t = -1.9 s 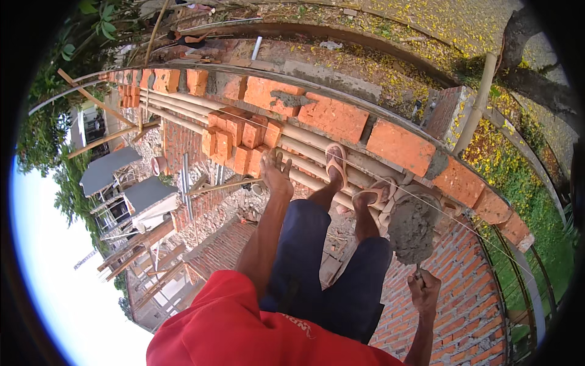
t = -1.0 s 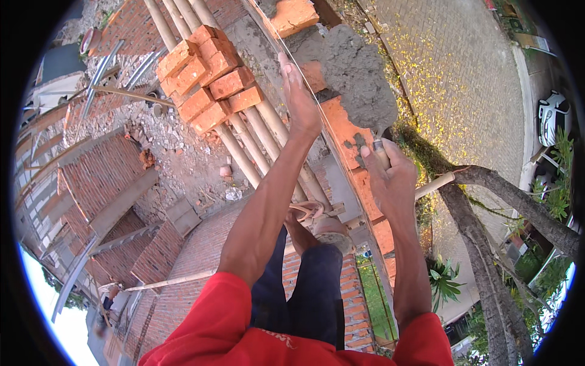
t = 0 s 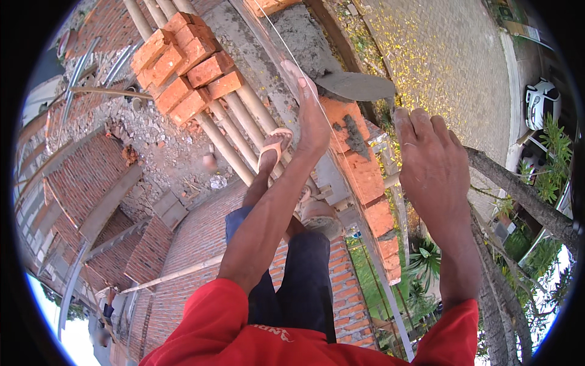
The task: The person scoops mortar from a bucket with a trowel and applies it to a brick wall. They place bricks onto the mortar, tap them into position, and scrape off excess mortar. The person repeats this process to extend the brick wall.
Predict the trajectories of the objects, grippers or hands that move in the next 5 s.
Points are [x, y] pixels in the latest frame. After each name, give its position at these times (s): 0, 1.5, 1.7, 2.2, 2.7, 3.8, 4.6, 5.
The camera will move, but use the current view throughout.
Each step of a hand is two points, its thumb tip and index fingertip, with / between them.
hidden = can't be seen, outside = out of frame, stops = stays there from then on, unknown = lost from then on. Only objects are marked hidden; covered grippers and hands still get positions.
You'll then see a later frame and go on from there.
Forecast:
steel trowel with wooden handle: [367, 89] [348, 81] [373, 152] [278, 163] [319, 150] [296, 250] [309, 265] [304, 237]
grey mortar bucket: [319, 220] [319, 220] [319, 220] [319, 220] [319, 220] [319, 220] [292, 195] [241, 136]
left hand: [305, 80]/[288, 64] [228, 73]/[227, 52] [267, 49]/[254, 26] [156, 154]/[155, 119] [222, 200]/[214, 178] [326, 238]/[323, 219] [285, 218]/[287, 220] [252, 149]/[246, 143]
right hand: [414, 148]/[412, 119] [391, 99]/[388, 125] [405, 173]/[396, 193] [272, 169]/[282, 169] [302, 174]/[302, 180] [297, 241]/[292, 239] [302, 260]/[290, 254] [287, 256]/[291, 259]

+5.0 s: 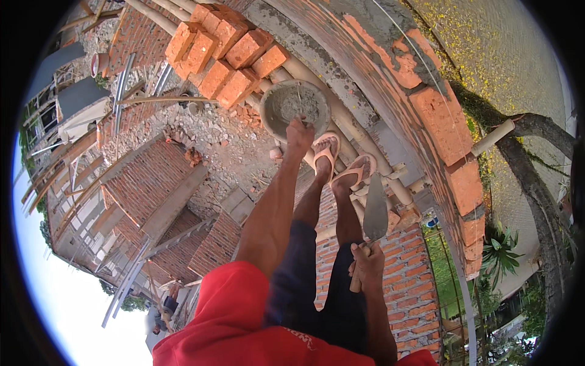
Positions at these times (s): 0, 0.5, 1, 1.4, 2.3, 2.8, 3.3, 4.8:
steel trowel with wooden handle: [375, 220] [381, 172] [331, 89] [335, 102] [325, 125] [320, 129] [404, 153] [538, 174]
grey mortar bucket: [295, 111] [292, 114] [307, 100] [315, 109] [319, 116] [302, 109] [284, 115] [284, 115]
left hand: [308, 122]/[302, 117] [254, 122]/[257, 122] [276, 104]/[274, 100] [284, 112]/[282, 104] [299, 117]/[298, 107] [268, 110]/[270, 104] [309, 112]/[304, 90] [405, 111]/[397, 83]
right hand: [354, 244]/[359, 248] [365, 205]/[372, 207] [347, 111]/[351, 106] [350, 119]/[352, 116] [333, 137]/[340, 140] [337, 141]/[347, 151] [417, 188]/[414, 195] [541, 256]/[552, 231]

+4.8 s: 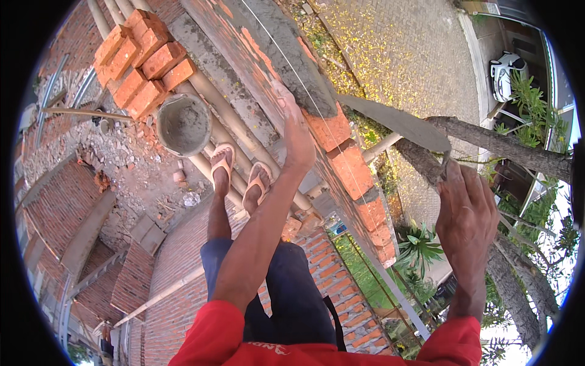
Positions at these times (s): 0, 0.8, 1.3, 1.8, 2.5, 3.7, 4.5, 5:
steel trowel with wooden handle: [416, 130] [362, 86] [338, 91] [352, 137] [351, 147] [394, 161] [336, 167] [244, 136]
left hand: [282, 99]/[281, 81] [276, 90]/[280, 78] [286, 87]/[276, 62] [307, 98]/[290, 76] [298, 100]/[284, 73] [188, 243]/[200, 217] [160, 191]/[170, 182] [148, 119]/[153, 121]
right hand: [444, 199]/[448, 172] [410, 132]/[406, 110] [369, 121]/[368, 113] [385, 175]/[380, 165] [381, 184]/[377, 173] [407, 196]/[404, 200] [312, 189]/[313, 195] [259, 163]/[264, 154]

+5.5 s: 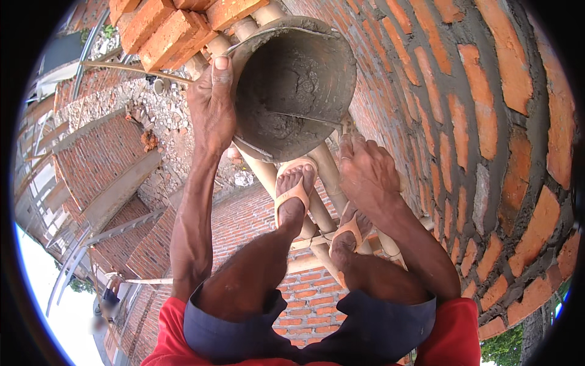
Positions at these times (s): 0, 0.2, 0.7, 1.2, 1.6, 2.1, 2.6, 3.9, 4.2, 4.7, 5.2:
steel trowel with wooden handle: [318, 121] [358, 89] [302, 147] [343, 156] [515, 292] hidden [502, 326] hidden hidden [532, 320] hidden
grey mortar bucket: [288, 89] [303, 104] [300, 127] [263, 97] [268, 183] stops
left hand: [226, 54]/[241, 56] [281, 84]/[286, 71] [245, 94]/[256, 80] [180, 77]/[202, 86] [143, 70]/[134, 47] unknown
right hand: [346, 153]/[354, 139] [371, 139]/[377, 129] [319, 163]/[330, 172] [381, 212]/[386, 193] [486, 350]/[478, 328] [520, 317]/[529, 316] [472, 360]/[478, 358] unknown

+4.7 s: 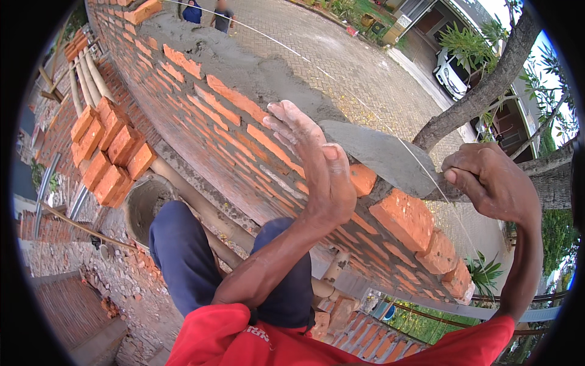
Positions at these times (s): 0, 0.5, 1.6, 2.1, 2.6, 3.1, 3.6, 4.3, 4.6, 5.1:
steel trowel with wooden handle: [398, 163] [305, 70] [308, 165] [269, 209] [204, 208] [207, 218] [202, 197] [197, 194] [212, 211] [201, 231]
grey mortar bucket: [152, 209] [152, 209] [171, 197] [185, 204] [187, 216] [188, 216] [187, 216] [190, 216] [194, 218] [187, 214]
left hand: [333, 146]/[282, 105] [154, 184]/[126, 145] [124, 188]/[132, 192] [145, 190]/[158, 198] [155, 205]/[161, 202] [157, 206]/[161, 200] [156, 206]/[162, 202] [162, 207]/[164, 201] [170, 215]/[171, 205] [158, 212]/[163, 202]
right hand: [451, 170]/[463, 174] [351, 52]/[371, 72] [280, 223]/[282, 221] [288, 242]/[293, 233] [222, 226]/[221, 217] [228, 229]/[226, 223] [219, 226]/[220, 218] [224, 215]/[223, 208] [229, 223]/[229, 222] [224, 240]/[228, 235]

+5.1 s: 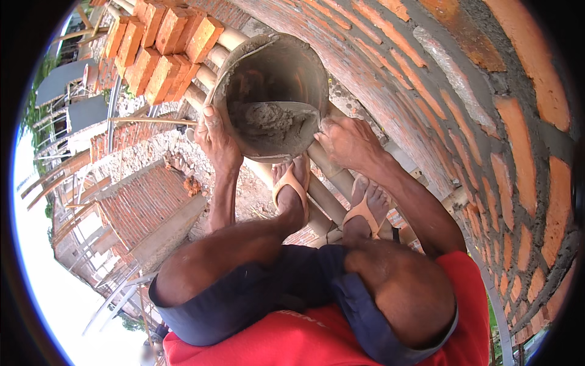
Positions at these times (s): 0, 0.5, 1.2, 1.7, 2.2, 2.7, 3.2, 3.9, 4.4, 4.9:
steel trowel with wooden handle: [288, 124] [314, 110] [323, 75] [300, 126] [288, 118] hidden hidden [421, 115] [284, 66] [293, 97]
grey mortar bucket: [271, 97] [274, 108] [265, 108] [269, 104] [254, 95] [252, 79] [250, 75] [264, 92] stops
left hand: [209, 107]/[223, 88] [232, 126]/[236, 107] [232, 128]/[236, 108] [225, 126]/[233, 108] [189, 112]/[207, 103] [178, 79]/[198, 77] [184, 68]/[206, 68] [204, 82]/[226, 83] [205, 86]/[226, 82] [208, 96]/[219, 82]
right hand: [323, 140]/[329, 132] [338, 122]/[344, 120] [354, 107]/[354, 102] [324, 141]/[335, 139] [337, 155]/[352, 147] unknown

